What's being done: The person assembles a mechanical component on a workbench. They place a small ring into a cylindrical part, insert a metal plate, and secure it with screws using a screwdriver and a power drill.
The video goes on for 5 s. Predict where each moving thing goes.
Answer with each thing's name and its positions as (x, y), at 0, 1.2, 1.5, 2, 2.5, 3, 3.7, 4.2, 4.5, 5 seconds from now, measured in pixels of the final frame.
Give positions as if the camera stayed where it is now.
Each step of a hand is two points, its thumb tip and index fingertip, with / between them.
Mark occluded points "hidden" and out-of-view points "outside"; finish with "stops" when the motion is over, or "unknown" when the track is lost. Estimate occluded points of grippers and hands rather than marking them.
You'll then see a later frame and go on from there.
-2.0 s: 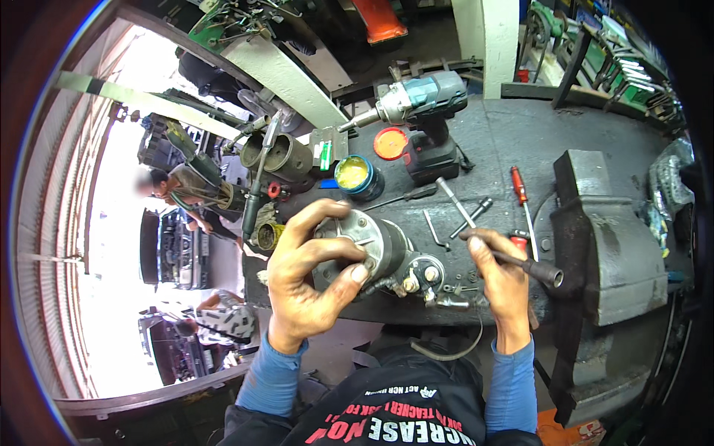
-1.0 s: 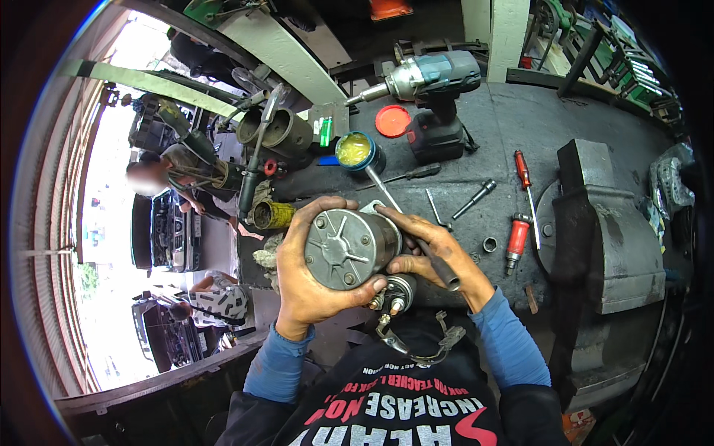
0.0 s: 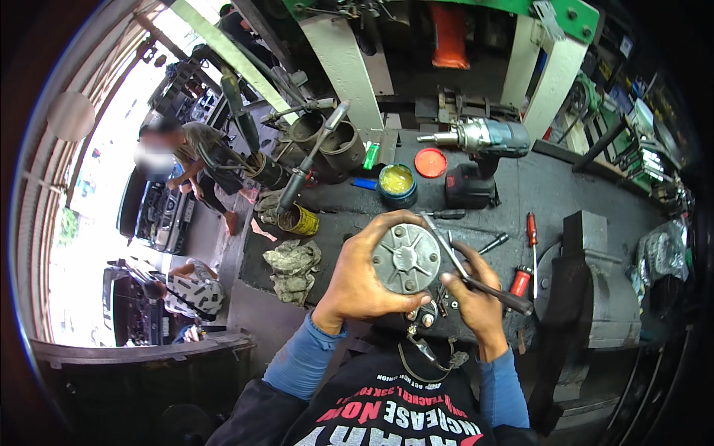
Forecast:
grey metal starter motor: (408, 265) (389, 273) (414, 270) (418, 270) (411, 275) (433, 272) (419, 275) (433, 271) stops
Y-shaped socket wrench with dark ends: (469, 278) (418, 309) (398, 303) (415, 308) (444, 321) (574, 225) (522, 240) stops
silver three-way socket wrench: hidden hidden hidden hidden hidden hidden hidden (644, 164) (641, 164) (665, 200)
left hand: (428, 298)/(418, 221) (445, 295)/(449, 260) (484, 292)/(479, 267) (487, 282)/(484, 252) (485, 284)/(481, 259) (445, 274)/(451, 245) (425, 268)/(423, 240) (424, 276)/(418, 245) (420, 276)/(412, 246) (429, 274)/(422, 245)
right hand: (443, 279)/(456, 245) (418, 347)/(410, 275) (413, 292)/(427, 303) (421, 263)/(430, 282) (419, 264)/(456, 284) (563, 203)/(566, 231) (565, 183)/(577, 182) (646, 176)/(649, 168) (634, 171)/(640, 162) (663, 188)/(661, 193)

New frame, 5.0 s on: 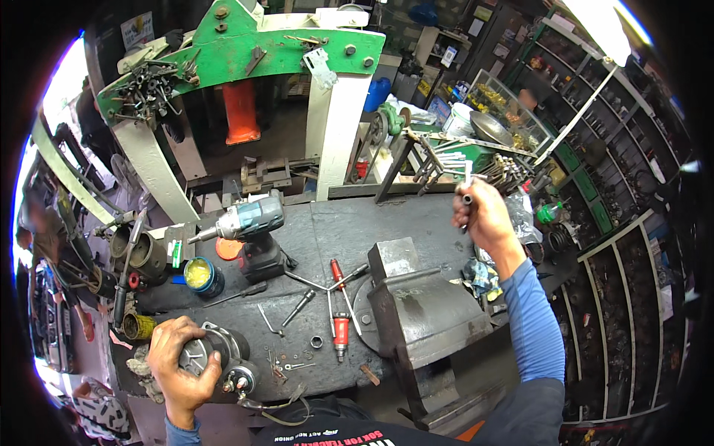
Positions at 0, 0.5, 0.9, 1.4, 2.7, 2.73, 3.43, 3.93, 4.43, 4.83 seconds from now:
grey metal starter motor: (215, 355) (235, 348) (220, 357) (227, 352) (206, 354) (206, 354) (204, 352) (220, 348) (214, 349) (198, 357)
silver three-way socket wrench: (466, 194) (299, 368) (222, 382) (217, 373) (212, 377) (211, 377) (208, 376) (201, 371) (186, 338) (165, 337)
left hand: (215, 359)/(199, 339) (227, 366)/(210, 338) (229, 364)/(213, 339) (236, 362)/(227, 337) (232, 365)/(211, 341) (233, 364)/(212, 340) (231, 361)/(211, 340) (237, 361)/(201, 313) (227, 360)/(189, 316) (193, 332)/(185, 323)
right hand: (461, 184)/(459, 190) (286, 377)/(279, 352) (228, 379)/(208, 364) (221, 380)/(215, 372) (233, 408)/(213, 383) (232, 408)/(213, 383) (226, 404)/(212, 377) (212, 378)/(195, 366) (189, 336)/(170, 326) (155, 327)/(160, 326)

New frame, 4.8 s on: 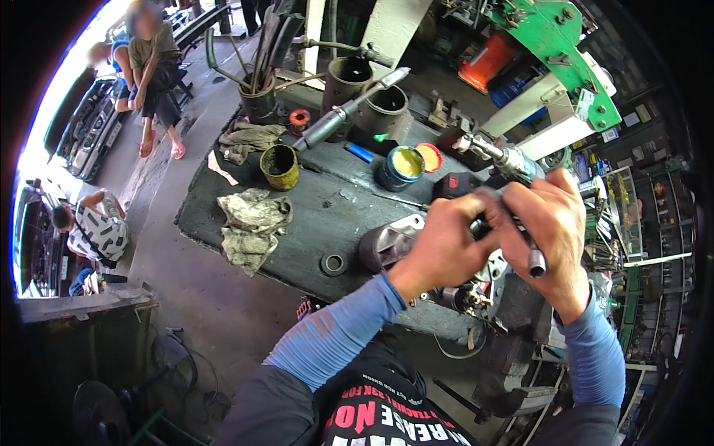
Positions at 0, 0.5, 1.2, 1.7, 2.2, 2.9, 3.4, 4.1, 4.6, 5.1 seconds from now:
grey metal starter motor: (415, 249) (414, 249) (458, 248) (455, 260) (445, 253) stops
silver three-way socket wrench: (522, 229) (530, 229) (583, 229) (486, 273) hidden hidden hidden (490, 254) (473, 258) (556, 288)
left hand: (502, 234)/(491, 219) (503, 237)/(493, 225) (487, 218)/(489, 205) (493, 283)/(508, 242) (625, 383)/(616, 360) (562, 432)/(581, 396) (557, 432)/(587, 386) (554, 423)/(598, 364) (440, 298)/(431, 243) (409, 287)/(454, 226)
right hand: (488, 205)/(510, 213) (514, 188)/(528, 224) (555, 204)/(577, 212) (476, 269)/(480, 272) (477, 268)/(491, 257) (480, 266)/(495, 256) (481, 263)/(495, 255) (485, 260)/(496, 254) (462, 257)/(469, 257) (533, 289)/(540, 270)

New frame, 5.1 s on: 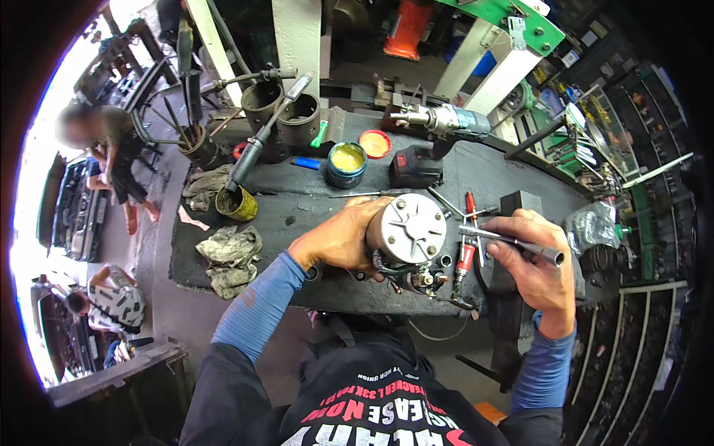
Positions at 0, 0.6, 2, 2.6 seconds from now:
grey metal starter motor: (404, 236) (413, 243) stops
silver three-way socket wrench: (515, 242) (494, 260) (487, 254) (470, 226)
left hand: (374, 279)/(400, 206) (384, 274)/(389, 210) (391, 278)/(388, 220) (391, 272)/(389, 218)
right hand: (488, 250)/(489, 228) (484, 264)/(463, 237) (466, 267)/(474, 257) (444, 234)/(421, 201)

